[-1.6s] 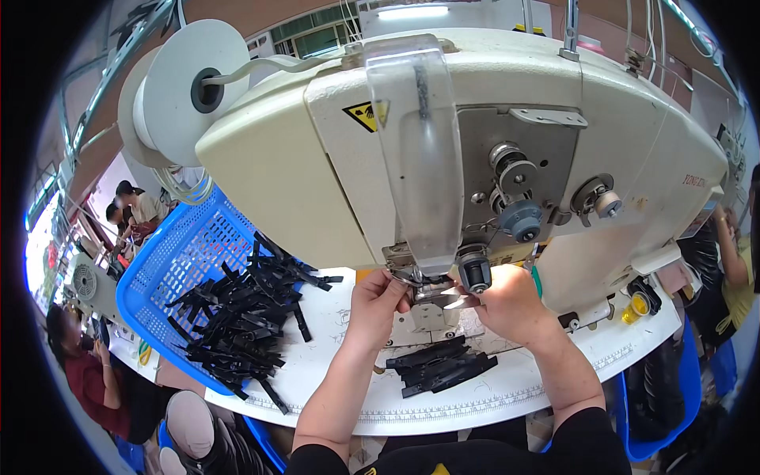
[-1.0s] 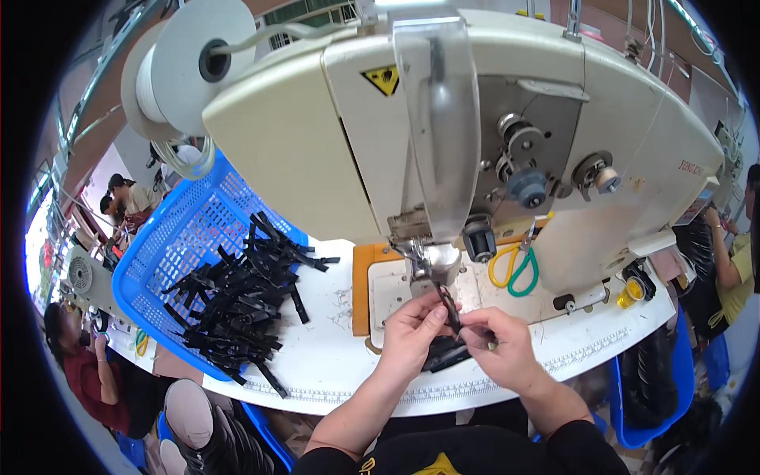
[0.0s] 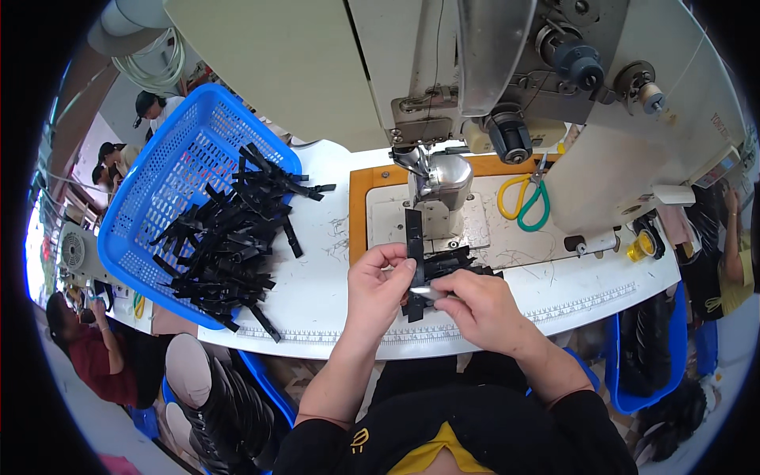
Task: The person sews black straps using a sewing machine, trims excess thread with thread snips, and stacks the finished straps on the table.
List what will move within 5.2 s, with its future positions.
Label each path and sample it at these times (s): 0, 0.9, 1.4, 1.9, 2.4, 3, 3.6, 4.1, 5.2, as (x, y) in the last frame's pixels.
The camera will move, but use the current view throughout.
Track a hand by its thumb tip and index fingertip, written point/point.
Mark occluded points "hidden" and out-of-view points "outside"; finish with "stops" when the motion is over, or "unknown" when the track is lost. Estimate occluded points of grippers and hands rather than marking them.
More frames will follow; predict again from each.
thread snips: (430, 292) (516, 288) (461, 263) (485, 180) hidden hidden (502, 240) (479, 232) (497, 169)
black strap: hidden hidden (322, 207) (442, 163) (450, 150) (452, 148) (464, 173) (443, 176) (451, 149)
left hand: (410, 260)/(411, 250) (284, 212)/(289, 205) (303, 201)/(306, 192) (411, 164)/(414, 163) (417, 147)/(417, 149) (417, 152)/(418, 151) (468, 194)/(478, 189) (431, 179)/(429, 174) (419, 139)/(419, 143)
right hand: (442, 309)/(438, 289) (488, 285)/(501, 254) (433, 267)/(443, 250) (481, 171)/(477, 152) (492, 155)/(484, 140) (504, 156)/(493, 143) (506, 220)/(494, 201) (487, 193)/(475, 175) (503, 152)/(471, 124)

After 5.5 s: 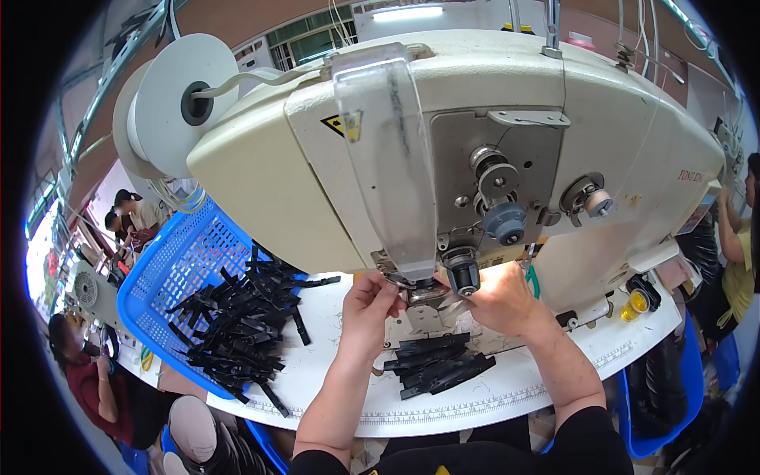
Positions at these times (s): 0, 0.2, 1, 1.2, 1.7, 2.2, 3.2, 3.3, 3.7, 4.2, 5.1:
thread snips: (457, 306) (457, 309) (439, 362) (449, 356) (425, 373) (493, 361) (398, 368) (411, 367) (445, 316) (448, 298) (454, 298)
black strap: (422, 285) (423, 288) (422, 378) (419, 384) (396, 371) (407, 361) hidden hidden hidden hidden hidden
black strap: (318, 283) (318, 283) (318, 283) (318, 283) (318, 283) (318, 283) (395, 333) (404, 334) (424, 290) (427, 292) (425, 283)
left hand: (392, 281)/(394, 284) (390, 313)/(394, 314) (421, 362)/(426, 349) (420, 371)/(425, 359) (395, 359)/(395, 349) (339, 322)/(340, 317) (369, 348)/(377, 340) (373, 349)/(384, 332) (395, 295)/(398, 293) (398, 279)/(399, 282) (395, 283)/(393, 286)
right hand: (462, 290)/(438, 276) (460, 296)/(450, 281) (447, 369)/(446, 352) (449, 362)/(448, 348) (430, 382)/(428, 369) (481, 368)/(488, 342) (387, 369)/(386, 348) (418, 360)/(409, 343) (450, 302)/(427, 288) (448, 289)/(449, 282) (459, 289)/(456, 279)

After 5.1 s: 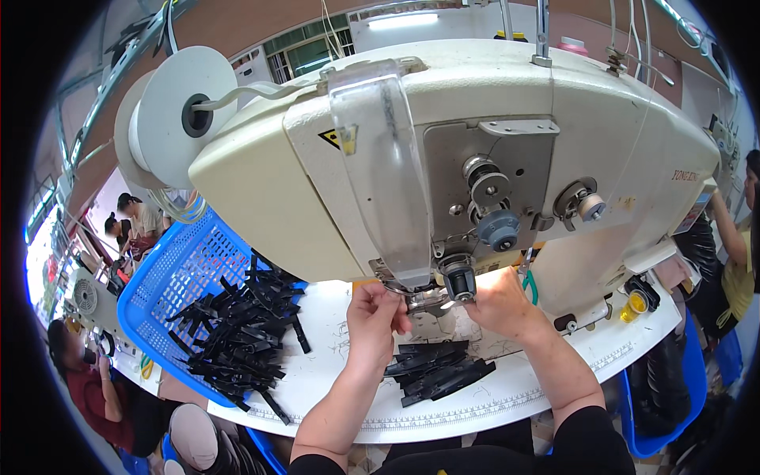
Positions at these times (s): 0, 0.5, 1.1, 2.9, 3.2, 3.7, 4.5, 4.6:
thread snips: (451, 304) (449, 364) (447, 319) (448, 322) (468, 377) (452, 366) (416, 402) (424, 397)
black strap: (424, 291) (422, 325) (419, 303) (422, 295) (427, 353) (423, 388) (400, 380) (406, 376)
left hand: (394, 291)/(392, 293) (418, 335)/(419, 324) (403, 300)/(401, 299) (406, 324)/(416, 324) (423, 353)/(431, 343) (418, 378)/(422, 364) (395, 371)/(395, 359) (400, 369)/(401, 357)
right hand: (456, 296)/(453, 286) (448, 344)/(443, 335) (446, 312)/(429, 294) (459, 313)/(448, 297) (447, 380)/(446, 353) (449, 375)/(447, 358) (423, 414)/(419, 397) (432, 407)/(427, 392)

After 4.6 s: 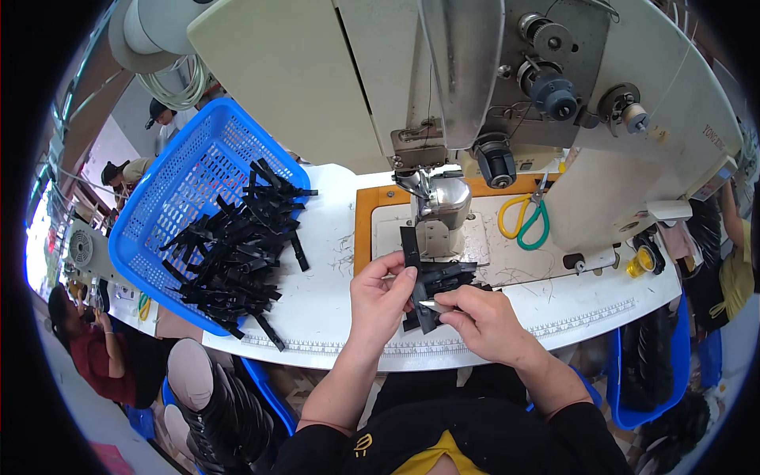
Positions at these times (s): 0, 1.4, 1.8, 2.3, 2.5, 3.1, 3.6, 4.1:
thread snips: (437, 306) (416, 343) (343, 347) hidden hidden hidden hidden hidden
blue plastic basket: (203, 215) (203, 215) (203, 215) (193, 241) (198, 243) (196, 236) (196, 225) (196, 225)
heap of black straps: (236, 253) (236, 253) (236, 253) (236, 274) (244, 272) (241, 265) (242, 258) (242, 258)
left hand: (411, 269)/(411, 256) (271, 258)/(268, 251) (281, 313)/(268, 293) (220, 325)/(188, 319) (247, 317)/(209, 306) (234, 323)/(215, 309) (237, 318)/(223, 305) (255, 285)/(252, 271)
right hand: (446, 320)/(442, 300) (402, 341)/(402, 329) (332, 343)/(327, 336) (245, 260)/(229, 241) (239, 277)/(220, 263) (245, 276)/(236, 257) (273, 275)/(276, 274) (294, 320)/(303, 305)

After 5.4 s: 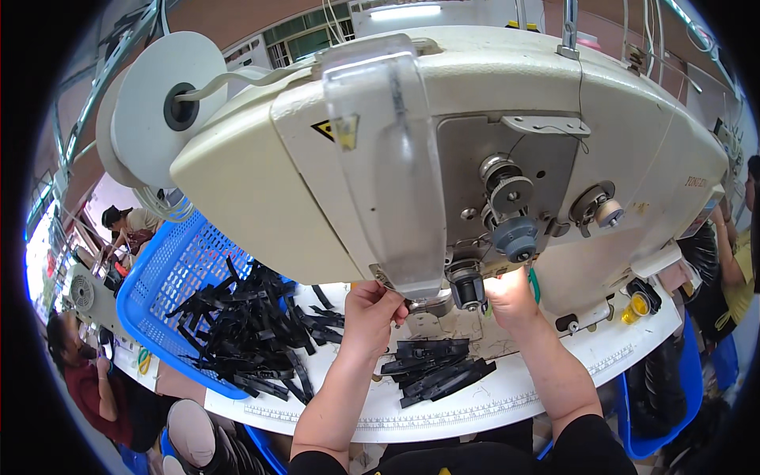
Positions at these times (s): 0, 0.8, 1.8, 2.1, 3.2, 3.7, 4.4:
thread snips: hidden hidden hidden hidden hidden (456, 388) (413, 386)
black strap: (424, 302) (426, 298) (418, 306) (423, 300) (423, 297) (411, 366) (376, 383)
left hand: (399, 282)/(402, 290) (393, 288)/(396, 291) (397, 306)/(400, 304) (397, 293)/(398, 296) (386, 293)/(391, 300) (412, 363)/(418, 351) (377, 374)/(379, 359)
right hand: (468, 276)/(465, 264) (473, 281)/(472, 270) (457, 315)/(444, 304) (457, 308)/(451, 299) (458, 308)/(453, 294) (434, 388)/(432, 359) (423, 396)/(413, 377)

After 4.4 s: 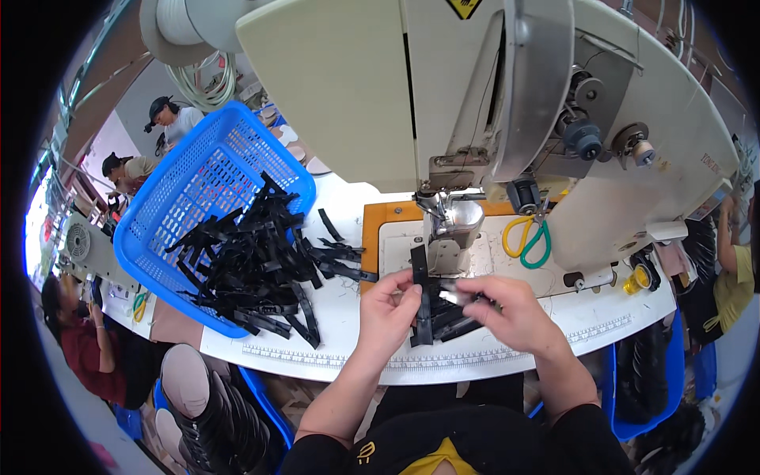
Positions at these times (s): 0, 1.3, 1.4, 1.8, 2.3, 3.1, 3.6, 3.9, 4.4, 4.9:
thread snips: (461, 298) (513, 306) (505, 295) (485, 283) (502, 216) (510, 219) (514, 240) (513, 268) (502, 219) (507, 212)
black strap: (422, 294) (433, 282) (433, 282) hidden hidden hidden hidden hidden hidden hidden
black strap: (351, 272) (352, 281) (358, 274) (458, 252) (489, 189) (494, 192) (508, 186) (504, 240) (492, 189) (495, 185)
left hand: (419, 287)/(420, 272) (350, 277)/(358, 263) (354, 280)/(364, 265) (441, 269)/(445, 263) (448, 209)/(459, 200) (454, 204)/(461, 206) (494, 249)/(492, 240) (484, 258)/(491, 253) (452, 193)/(450, 199) (447, 194)/(450, 192)
right hand: (471, 310)/(462, 287) (486, 310)/(493, 271) (478, 301)/(484, 270) (470, 278)/(473, 254) (507, 198)/(494, 183) (512, 201)/(503, 190) (517, 232)/(515, 212) (518, 251)/(505, 235) (509, 211)/(505, 194) (512, 202)/(518, 199)

